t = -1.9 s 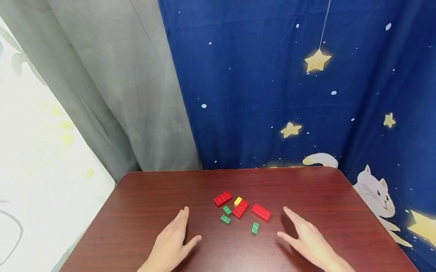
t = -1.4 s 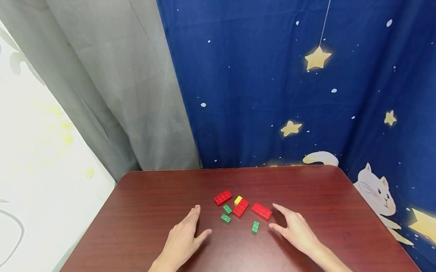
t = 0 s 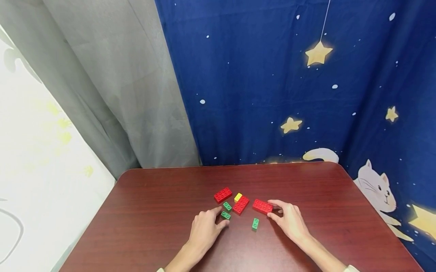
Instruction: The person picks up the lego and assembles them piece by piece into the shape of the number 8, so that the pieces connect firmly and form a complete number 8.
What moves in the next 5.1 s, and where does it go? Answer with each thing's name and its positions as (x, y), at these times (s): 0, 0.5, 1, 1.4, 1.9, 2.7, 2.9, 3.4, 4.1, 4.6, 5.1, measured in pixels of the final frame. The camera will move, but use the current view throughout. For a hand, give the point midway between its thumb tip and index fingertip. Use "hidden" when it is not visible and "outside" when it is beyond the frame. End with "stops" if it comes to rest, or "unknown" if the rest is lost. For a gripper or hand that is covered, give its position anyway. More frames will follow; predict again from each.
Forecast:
red 2x4 lego brick: (263, 207) (260, 207) (247, 217) (238, 230) (238, 235) (237, 233) stops
small green lego brick: (225, 215) (225, 215) (225, 215) (225, 215) (224, 215) (222, 214) (221, 215) (223, 218) (227, 226) stops
left hand: (222, 216) (224, 218) (225, 218) (223, 217) (223, 217) (220, 215) (220, 215) (223, 219) (226, 227) stops
right hand: (265, 209) (262, 210) (249, 219) (239, 231) (239, 236) (239, 233) (239, 233) (238, 232) (235, 231) stops

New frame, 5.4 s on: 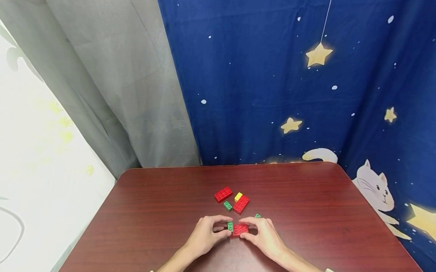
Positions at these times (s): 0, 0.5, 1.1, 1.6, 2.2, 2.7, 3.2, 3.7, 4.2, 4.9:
right hand: (236, 229) (236, 229) (236, 229) (236, 229) (235, 229) (237, 228) (246, 217) (250, 216) stops

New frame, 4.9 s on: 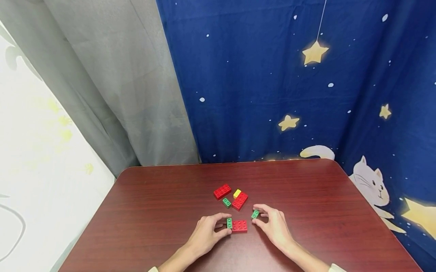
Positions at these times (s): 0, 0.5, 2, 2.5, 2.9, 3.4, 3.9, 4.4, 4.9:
small green lego brick: (255, 215) (256, 214) (248, 216) (246, 218) stops
right hand: (249, 215) (249, 214) (242, 218) (240, 220) (240, 221) stops

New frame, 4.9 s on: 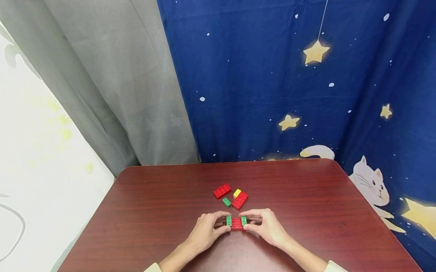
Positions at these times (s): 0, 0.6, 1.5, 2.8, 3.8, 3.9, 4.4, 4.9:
left hand: (228, 223) (228, 224) (229, 223) (222, 205) (214, 190) stops

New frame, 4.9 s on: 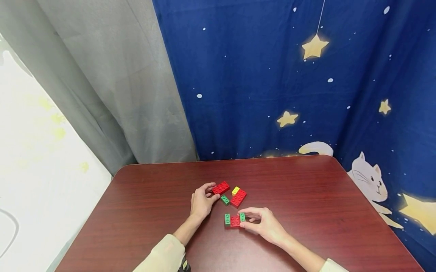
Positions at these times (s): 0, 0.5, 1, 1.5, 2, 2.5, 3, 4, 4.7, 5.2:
red 2x4 lego brick: (221, 188) (220, 189) (219, 189) (218, 188) (219, 188) (223, 193) (226, 197) (232, 205) (235, 209) (235, 212)
left hand: (214, 189) (213, 190) (212, 189) (210, 188) (211, 189) (215, 194) (218, 199) (224, 206) (227, 210) (227, 213)

